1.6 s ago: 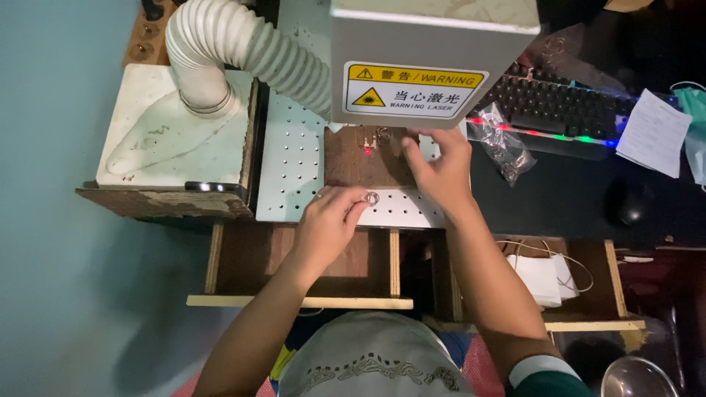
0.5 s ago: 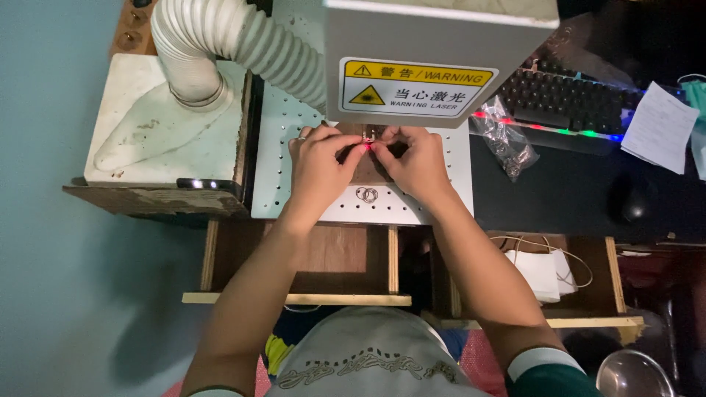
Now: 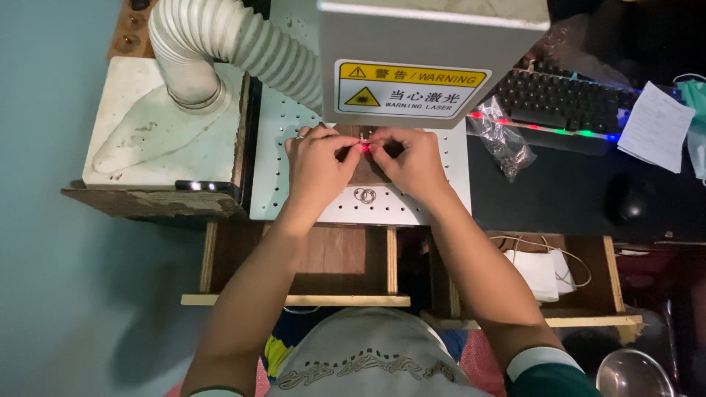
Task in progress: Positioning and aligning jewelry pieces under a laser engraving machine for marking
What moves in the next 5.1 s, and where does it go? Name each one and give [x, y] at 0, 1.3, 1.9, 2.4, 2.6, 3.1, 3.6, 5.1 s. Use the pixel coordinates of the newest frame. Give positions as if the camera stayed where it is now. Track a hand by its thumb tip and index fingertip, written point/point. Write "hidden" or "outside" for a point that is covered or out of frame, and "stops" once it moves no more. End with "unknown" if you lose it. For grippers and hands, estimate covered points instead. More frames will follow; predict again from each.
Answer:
left hand: [359, 143]/[359, 141] [332, 188]/[316, 147] [332, 187]/[318, 147] [331, 188]/[316, 148] [333, 189]/[315, 148] [333, 190]/[312, 148] [332, 183]/[314, 146] [353, 174]/[342, 159]
right hand: [371, 147]/[370, 140] [404, 191]/[411, 154] [400, 194]/[411, 156] [400, 193]/[411, 156] [399, 194]/[411, 156] [399, 195]/[416, 152] [414, 168]/[425, 140] [381, 159]/[380, 154]

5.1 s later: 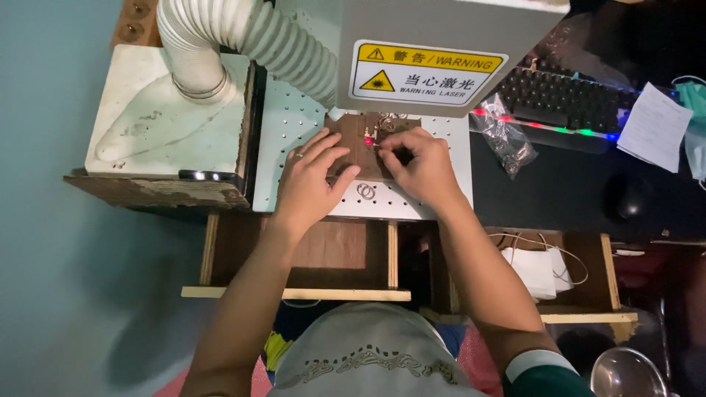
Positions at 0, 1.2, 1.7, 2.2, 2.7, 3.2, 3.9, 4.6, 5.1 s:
left hand: [357, 167]/[347, 153] [363, 141]/[362, 140] [362, 140]/[361, 138] [348, 187]/[320, 136] stops
right hand: [386, 153]/[384, 148] [378, 143]/[377, 136] [375, 143]/[376, 138] [402, 182]/[419, 144] [400, 184]/[414, 147] [402, 183]/[414, 147] [401, 183]/[413, 147] [406, 186]/[418, 149] [418, 168]/[428, 140]

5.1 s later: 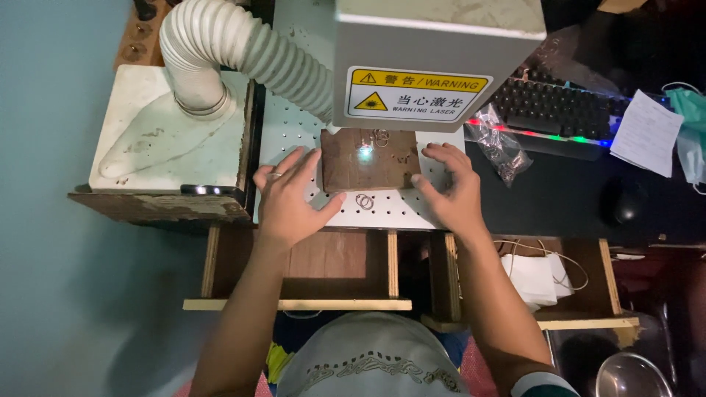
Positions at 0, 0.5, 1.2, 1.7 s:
left hand: [342, 197]/[320, 152] [335, 189]/[322, 160] [366, 209]/[367, 206] [367, 205]/[370, 191]
right hand: [415, 178]/[424, 151] [370, 152]/[368, 148] [404, 124]/[403, 102] [416, 138]/[416, 134]

